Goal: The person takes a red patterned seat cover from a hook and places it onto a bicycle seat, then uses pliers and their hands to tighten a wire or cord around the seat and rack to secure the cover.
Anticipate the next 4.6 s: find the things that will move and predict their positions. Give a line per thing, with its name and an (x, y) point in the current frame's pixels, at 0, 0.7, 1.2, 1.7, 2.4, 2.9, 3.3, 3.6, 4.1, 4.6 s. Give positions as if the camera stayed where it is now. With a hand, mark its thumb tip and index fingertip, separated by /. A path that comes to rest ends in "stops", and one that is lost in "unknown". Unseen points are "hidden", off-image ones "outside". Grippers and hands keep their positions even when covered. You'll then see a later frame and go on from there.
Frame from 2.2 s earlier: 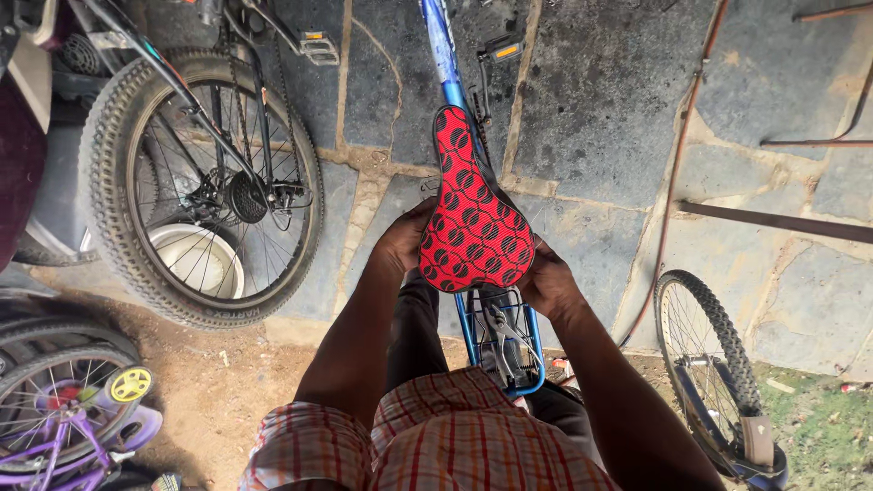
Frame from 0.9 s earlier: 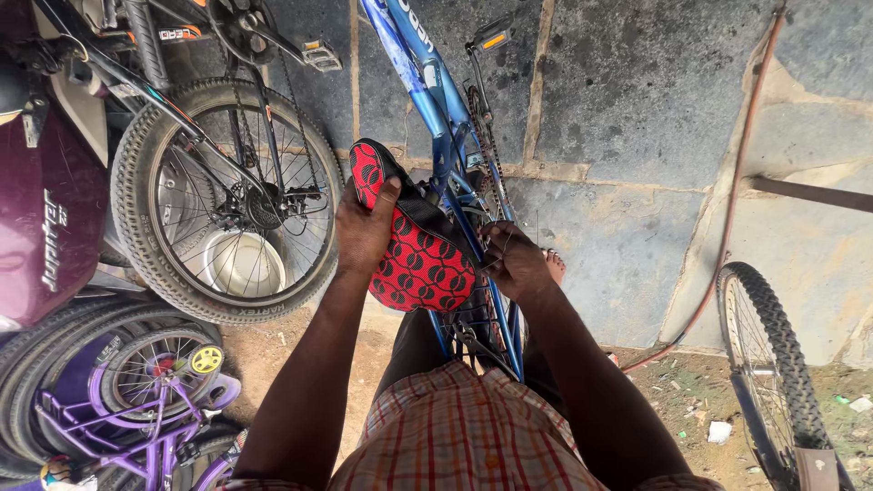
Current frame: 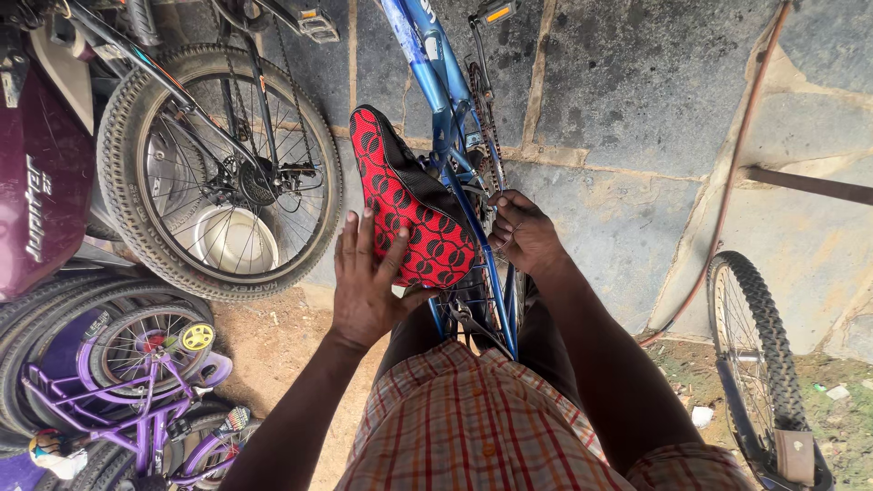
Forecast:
blue bicycle with rear rack: (461, 198) (472, 186) (472, 174) (469, 174) (444, 205) (436, 258) (424, 269) (419, 271) (415, 258) (422, 264)
red patterned seat cover: (412, 218) (421, 233) (418, 237) (419, 239) (412, 220) (423, 222) (432, 221) (432, 223) (428, 215) (418, 211)
thin metal wire: (488, 198) (487, 194) (481, 188) (478, 188) (496, 228) (500, 253) (493, 264) (469, 273) (439, 276) (443, 285)
left hand: (440, 293)/(393, 220) (452, 208)/(434, 159) (453, 205)/(427, 198) (460, 201)/(438, 195) (426, 305)/(405, 252) (417, 286)/(409, 250) (396, 265)/(404, 247) (394, 267)/(399, 247) (406, 267)/(404, 246) (396, 273)/(401, 253)
right hand: (500, 198)/(493, 204) (500, 200)/(495, 207) (495, 194)/(489, 203) (498, 198)/(493, 205) (510, 232)/(505, 235) (505, 267)/(496, 271) (492, 286)/(484, 288) (475, 301)/(467, 304) (391, 272)/(387, 255) (436, 330)/(438, 313)

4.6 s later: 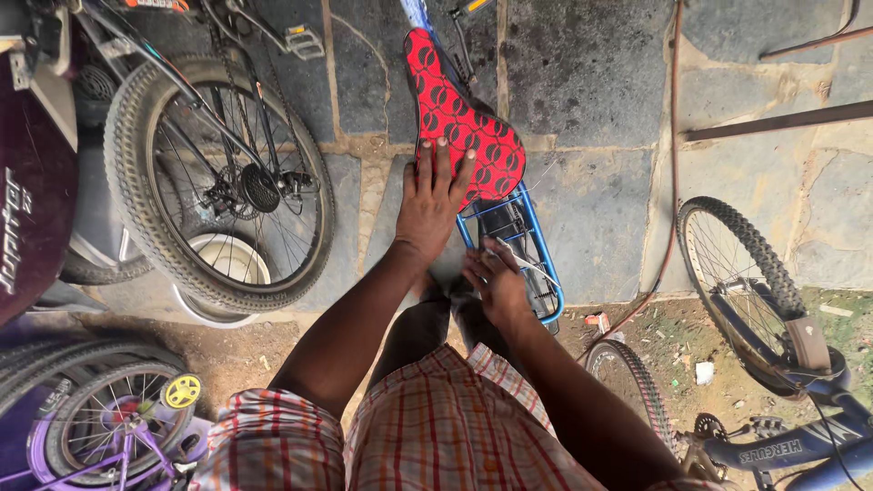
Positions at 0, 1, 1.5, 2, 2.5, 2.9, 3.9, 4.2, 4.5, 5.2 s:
blue bicycle with rear rack: (484, 164) (470, 64) (474, 51) (470, 55) (467, 47) (471, 48) (516, 83) (524, 112) (534, 161) (513, 174)
red patterned seat cover: (464, 130) (454, 152) (454, 152) (454, 152) (460, 148) (459, 152) (468, 155) (468, 150) (472, 166) (459, 166)
metal pliers: (524, 265) (524, 265) (524, 265) (524, 265) (524, 265) (524, 265) (524, 265) (524, 265) (509, 261) (460, 233)
thin metal wire: (480, 225) hidden hidden hidden hidden hidden (468, 173) stops
left hand: (453, 189)/(469, 147) (435, 107)/(434, 110) (439, 89)/(446, 102) (443, 85)/(444, 95) (476, 133)/(462, 77) (473, 139)/(468, 79) (535, 158)/(504, 127) (543, 157)/(510, 146) (545, 166)/(512, 152) (528, 162)/(498, 147)
right hand: (488, 259)/(486, 245) (462, 122)/(452, 119) (461, 120)/(470, 123) (458, 135)/(461, 140) (463, 143)/(466, 147) (468, 139)/(466, 150) (559, 253)/(564, 246) (524, 259)/(532, 254) (525, 271)/(540, 265) (453, 252)/(463, 242)

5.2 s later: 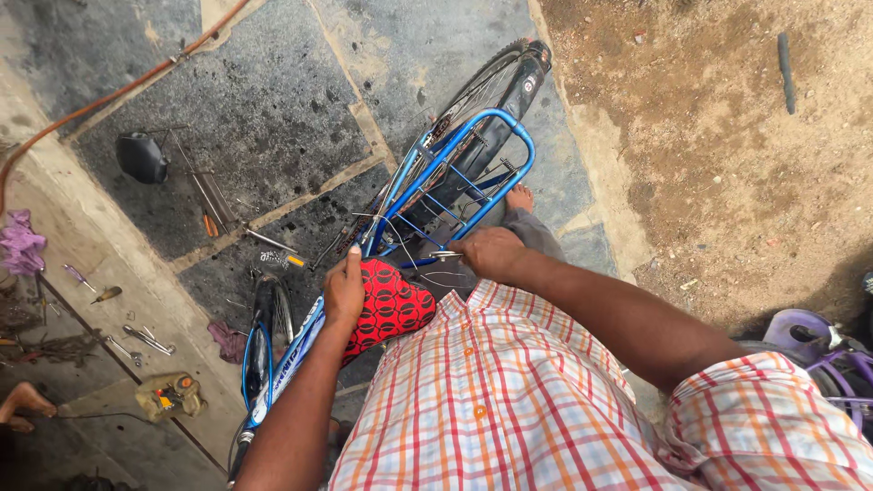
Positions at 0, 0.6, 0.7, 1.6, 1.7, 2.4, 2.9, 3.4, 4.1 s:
blue bicycle with rear rack: (371, 243) (351, 241) (351, 241) (347, 240) (343, 241) (365, 240) (360, 240) (346, 261) (343, 262)
metal pliers: (447, 254) (429, 246) (429, 246) (429, 240) (429, 242) (462, 289) (469, 300) stops
thin metal wire: (402, 245) (402, 245) (402, 245) (402, 245) (402, 245) (453, 272) (456, 284) (469, 278) (464, 282)
left hand: (352, 249)/(358, 262) (351, 248)/(359, 268) (350, 247)/(359, 266) (348, 247)/(359, 271) (347, 247)/(357, 271) (354, 247)/(361, 269) (353, 247)/(359, 262) (336, 322)/(346, 321) (355, 294)/(347, 297)
right hand: (463, 266)/(452, 253) (446, 248)/(429, 240) (444, 248)/(427, 238) (434, 244)/(444, 226) (433, 242)/(447, 226) (469, 298)/(479, 297) (476, 310)/(485, 311) stops

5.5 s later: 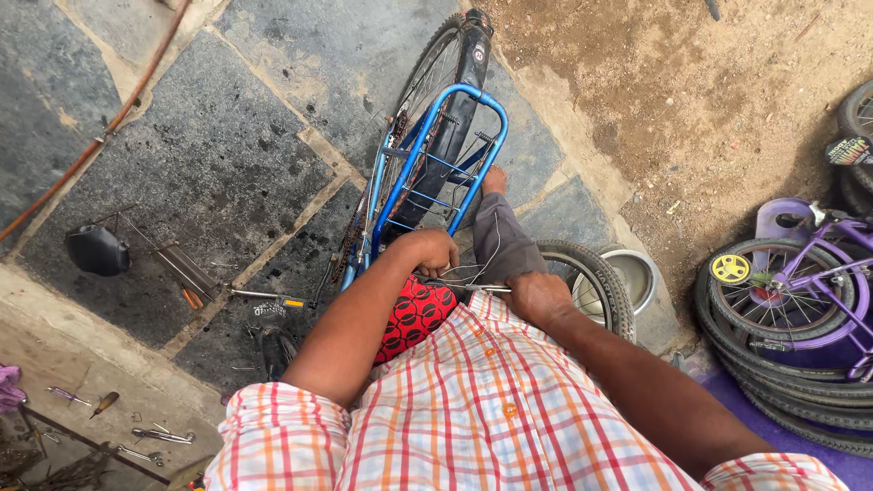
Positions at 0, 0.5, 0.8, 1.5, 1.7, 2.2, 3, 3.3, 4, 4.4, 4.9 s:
metal pliers: (491, 288) (495, 278) (493, 267) (495, 272) (493, 271) (496, 275) (488, 252) (475, 234) (420, 213) (392, 289) (426, 344)
thin metal wire: (467, 273) (445, 275) (436, 275) (430, 280) (430, 279) (430, 283) (430, 270) (453, 241) (424, 252) (418, 267) (427, 257)
left hand: (446, 260)/(460, 257) (448, 219)/(460, 226) (426, 219)/(436, 224) (416, 209)/(420, 214) (414, 206)/(418, 213) (407, 205)/(410, 211) (414, 202)/(420, 206) (455, 206)/(459, 209) (483, 243)/(485, 243) (426, 208)/(420, 206) (428, 209)/(406, 228)
right hand: (500, 295)/(510, 290) (499, 288)/(509, 288) (498, 284)/(502, 281) (494, 293)/(494, 290) (494, 294)/(493, 292) (493, 295)/(497, 296) (487, 274)/(496, 274) (489, 247)/(493, 248) (464, 203)/(468, 197) (448, 235)/(455, 227) (448, 223)/(444, 214)

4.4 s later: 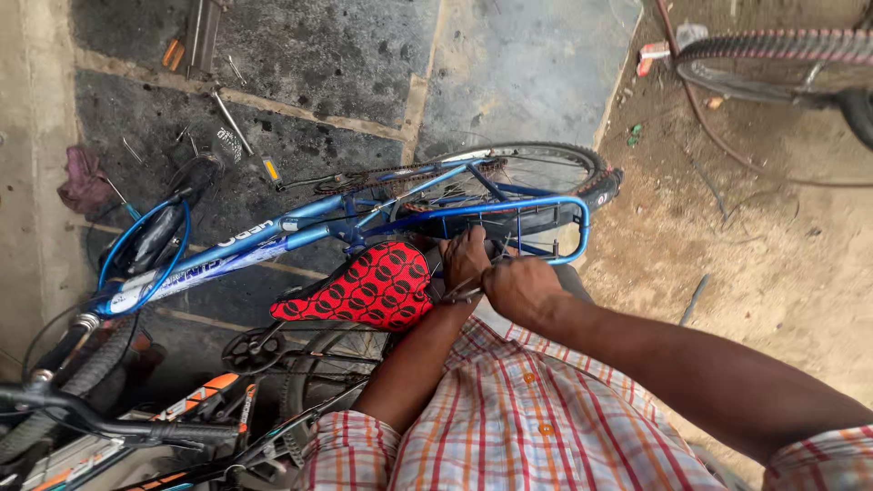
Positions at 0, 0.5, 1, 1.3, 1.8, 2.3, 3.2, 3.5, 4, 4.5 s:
blue bicycle with rear rack: (352, 225) (381, 224) (411, 259) stops
metal pliers: (467, 292) (466, 298) (470, 311) (475, 302) (590, 263) (520, 260) (549, 285) stops
thin metal wire: (443, 280) (450, 278) (457, 277) (459, 264) (488, 286) (451, 269) (466, 289) (458, 275) stops
left hand: (487, 249)/(484, 243) (494, 254)/(466, 246) (527, 241)/(503, 234) (542, 214)/(525, 202) (549, 320)/(532, 310) (452, 276)/(449, 280) (455, 292)/(452, 282) (492, 250)/(489, 243) (462, 365)/(452, 368) (503, 247)/(511, 231)
right hand: (496, 287)/(502, 288) (503, 281)/(505, 271) (484, 296)/(501, 269) (501, 276)/(501, 258) (601, 243)/(596, 230) (551, 243)/(544, 223) (460, 285)/(468, 282) (484, 323)/(481, 314) (474, 274)/(464, 267) (485, 299)/(485, 293)

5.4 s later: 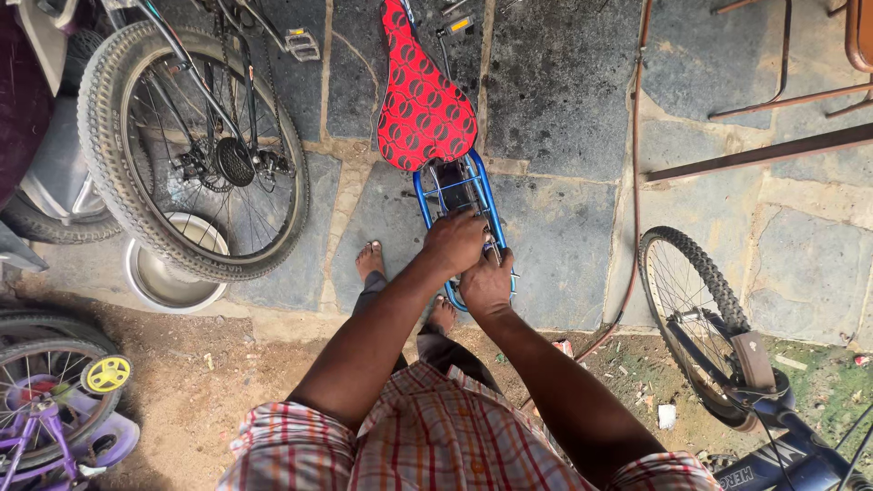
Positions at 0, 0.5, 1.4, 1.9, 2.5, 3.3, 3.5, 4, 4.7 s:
thin metal wire: (457, 205) (452, 252) (451, 253) (452, 250) (458, 259) (452, 253) (455, 254) (459, 252) (461, 245)
left hand: (489, 241)/(479, 236) (443, 244)/(442, 235) (449, 235)/(449, 241) (455, 237)/(456, 241) (453, 239)/(458, 239) (453, 239)/(458, 237) (457, 242)/(460, 240) (454, 240)/(457, 237) (457, 233)/(461, 232)
right hand: (469, 266)/(470, 252) (477, 269)/(470, 267) (474, 258)/(462, 252) (457, 273)/(458, 267) (473, 272)/(466, 269) (462, 255)/(454, 251) (449, 260)/(459, 260) (470, 262)/(475, 256) (475, 251)/(463, 261)

